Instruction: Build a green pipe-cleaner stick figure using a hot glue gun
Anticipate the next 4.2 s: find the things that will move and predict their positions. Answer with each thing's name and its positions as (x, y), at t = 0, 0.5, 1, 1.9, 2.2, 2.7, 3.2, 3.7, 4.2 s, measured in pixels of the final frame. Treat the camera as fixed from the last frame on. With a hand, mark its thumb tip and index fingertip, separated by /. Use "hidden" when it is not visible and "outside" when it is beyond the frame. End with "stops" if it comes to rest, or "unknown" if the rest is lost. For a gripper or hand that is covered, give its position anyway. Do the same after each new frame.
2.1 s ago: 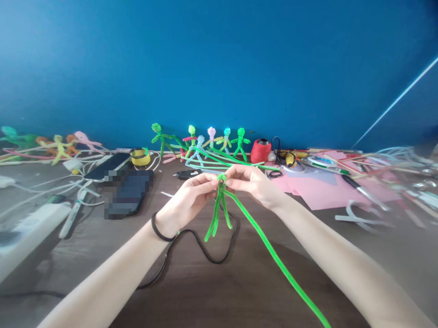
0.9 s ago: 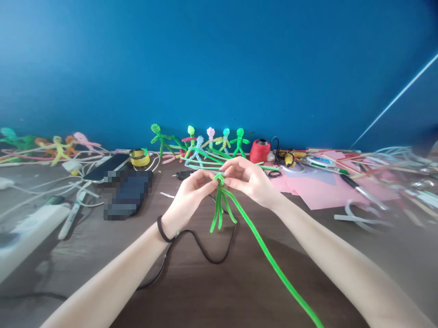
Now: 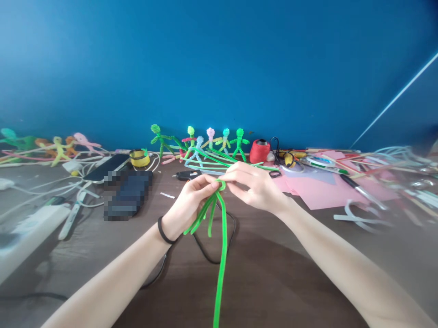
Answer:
green pipe-cleaner figure with long tail: (218, 191) (221, 192) (223, 186) (219, 179) (221, 182) (224, 185) (224, 186) (217, 178) (216, 181)
left hand: (220, 184)/(216, 188) (223, 186)/(214, 190) (225, 191)/(223, 179) (214, 187)/(220, 183) (214, 188)/(220, 183) (217, 190)/(223, 186) (218, 191)/(223, 189) (211, 186)/(215, 186) (209, 187)/(214, 186)
right hand: (229, 183)/(220, 185) (229, 184)/(222, 189) (232, 175)/(224, 176) (224, 181)/(222, 178) (229, 181)/(219, 176) (230, 182)/(221, 179) (230, 182)/(224, 184) (220, 185)/(221, 190) (224, 179)/(212, 170)

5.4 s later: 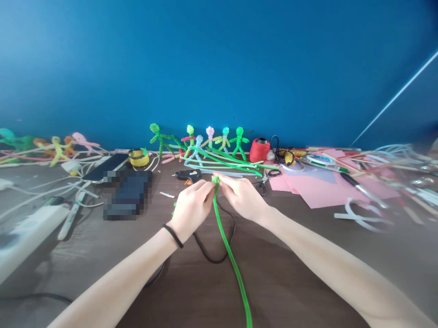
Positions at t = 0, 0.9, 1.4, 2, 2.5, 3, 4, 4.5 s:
left hand: (214, 189)/(217, 191) (207, 184)/(210, 189) (209, 182)/(208, 190) (210, 178)/(210, 190) (211, 178)/(213, 185) (209, 177)/(212, 186) (213, 181)/(210, 193) (217, 186)/(212, 199)
right hand: (221, 183)/(210, 174) (219, 182)/(219, 183) (217, 182)/(218, 183) (217, 181)/(218, 181) (218, 180)/(219, 180) (221, 183)/(214, 181) (220, 178)/(221, 174) (222, 183)/(224, 181)

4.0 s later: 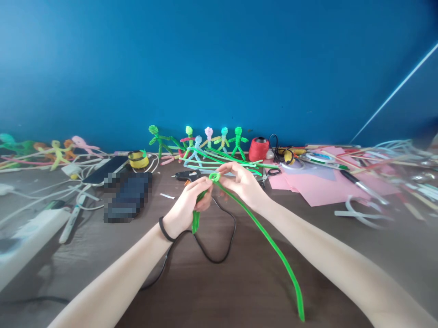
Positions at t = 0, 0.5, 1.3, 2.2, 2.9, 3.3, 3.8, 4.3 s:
left hand: (211, 181)/(209, 194) (215, 186)/(211, 199) (215, 183)/(212, 195) (212, 181)/(213, 189) (216, 185)/(216, 182) stops
right hand: (219, 178)/(220, 174) (220, 183)/(223, 181) (220, 182)/(220, 178) (219, 181)/(219, 180) stops

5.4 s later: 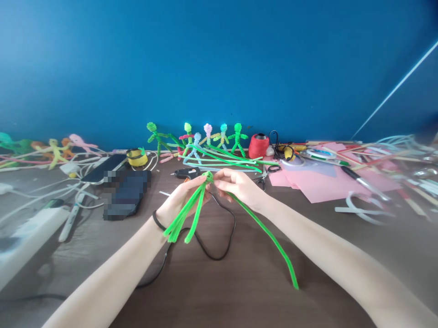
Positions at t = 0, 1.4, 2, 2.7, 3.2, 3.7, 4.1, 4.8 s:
green pipe-cleaner figure with long tail: (207, 181) (208, 183) (209, 190) (181, 185) (179, 183) (167, 173) (158, 165) (201, 185)
black hot glue gun: (186, 174) (186, 174) (186, 174) (195, 181) (204, 187) (213, 181) (214, 167) (224, 153)
left hand: (207, 178)/(211, 178) (209, 183)/(208, 180) (212, 191)/(210, 189) (180, 188)/(180, 181) (177, 188)/(181, 178) unknown
right hand: (213, 182)/(213, 184) (216, 182)/(214, 179) (220, 184)/(221, 187) (233, 205)/(228, 208) (208, 201)/(216, 193) (223, 195)/(221, 192) (226, 194)/(220, 184) (220, 179)/(219, 171)

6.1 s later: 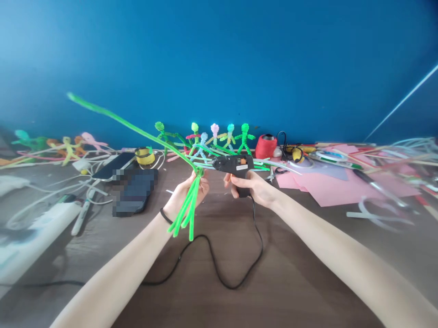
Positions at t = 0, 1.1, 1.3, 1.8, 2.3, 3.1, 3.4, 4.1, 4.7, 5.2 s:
green pipe-cleaner figure with long tail: (198, 176) (200, 176) (200, 176) (201, 176) (200, 176) (201, 177) (204, 178) (217, 185) (213, 183) (213, 183)
black hot glue gun: (236, 167) (231, 173) (231, 173) (231, 173) (234, 171) (231, 184) (232, 190) (244, 204) stops
left hand: (198, 174)/(199, 166) (199, 176)/(202, 168) (199, 175)/(203, 168) (200, 177)/(202, 170) (198, 175)/(199, 172) (201, 174)/(202, 173) (204, 176)/(205, 175) (219, 184)/(216, 183) (215, 181)/(215, 181) (214, 183)/(214, 181)
right hand: (230, 181)/(227, 183) (227, 188)/(233, 194) (227, 188)/(233, 194) (227, 186)/(234, 195) (227, 182)/(232, 190) (225, 190)/(239, 200) (231, 181)/(245, 194) (225, 177)/(231, 181) (221, 180)/(233, 184) (220, 184)/(230, 186)

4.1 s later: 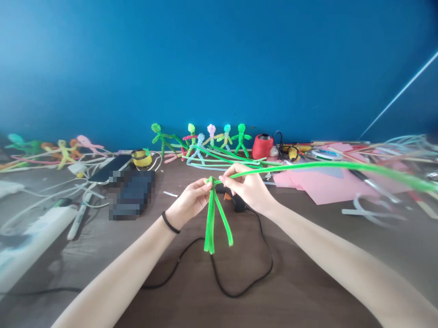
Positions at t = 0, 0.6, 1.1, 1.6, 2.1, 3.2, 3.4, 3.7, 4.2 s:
right hand: (220, 178)/(226, 182) (217, 181)/(228, 185) (215, 185)/(225, 186) (216, 185)/(215, 186) (217, 184)/(216, 186) (220, 182)/(217, 185) (220, 182)/(217, 185) (219, 182)/(218, 185) (225, 174)/(226, 174)

